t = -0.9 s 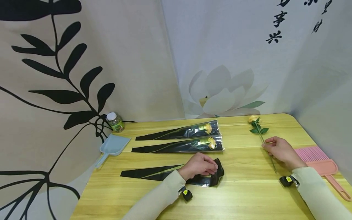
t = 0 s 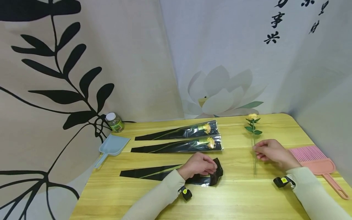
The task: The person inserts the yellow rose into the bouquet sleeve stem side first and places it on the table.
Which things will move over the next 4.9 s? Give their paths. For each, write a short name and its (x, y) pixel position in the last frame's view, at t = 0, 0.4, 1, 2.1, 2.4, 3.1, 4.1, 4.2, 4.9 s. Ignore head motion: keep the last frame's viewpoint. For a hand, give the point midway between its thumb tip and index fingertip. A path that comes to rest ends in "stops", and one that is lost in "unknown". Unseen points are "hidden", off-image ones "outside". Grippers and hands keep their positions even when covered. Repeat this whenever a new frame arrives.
yellow rose with green stem: (254, 131) (247, 128) (241, 127) (243, 134) (242, 137) (241, 137) (241, 142) (241, 143) (238, 140)
left hand: (213, 167) (213, 166) (214, 167) (214, 159) (214, 157) (214, 157) (216, 153) stops
right hand: (249, 148) (238, 146) (228, 146) (222, 152) (220, 153) (223, 151) (219, 156) (218, 156) (221, 151)

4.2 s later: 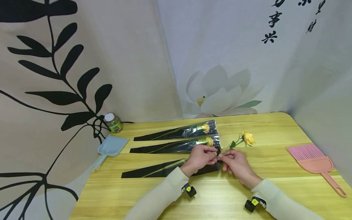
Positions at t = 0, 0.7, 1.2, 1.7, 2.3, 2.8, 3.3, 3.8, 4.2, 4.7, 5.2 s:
yellow rose with green stem: (239, 142) (237, 140) (238, 140) (237, 143) (232, 145) (230, 146) (230, 146) (228, 147) (225, 149) stops
right hand: (217, 156) (220, 151) (224, 148) (222, 150) (217, 153) (221, 150) (224, 149) (220, 151) (217, 153) (217, 154) (221, 149)

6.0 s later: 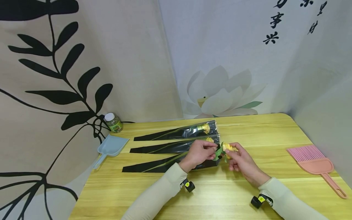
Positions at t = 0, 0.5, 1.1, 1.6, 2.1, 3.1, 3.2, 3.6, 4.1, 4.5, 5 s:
yellow rose with green stem: (223, 150) (220, 151) (219, 152) (218, 152) (218, 154) (216, 156) (215, 157) (213, 159) (213, 161) stops
left hand: (214, 148) (215, 146) (214, 146) (214, 146) (215, 145) (215, 146) (216, 146) (218, 147) (220, 149) stops
right hand: (222, 149) (217, 152) (219, 150) (219, 151) (216, 154) (213, 155) (213, 155) (212, 155) (214, 158) (217, 158) (220, 160)

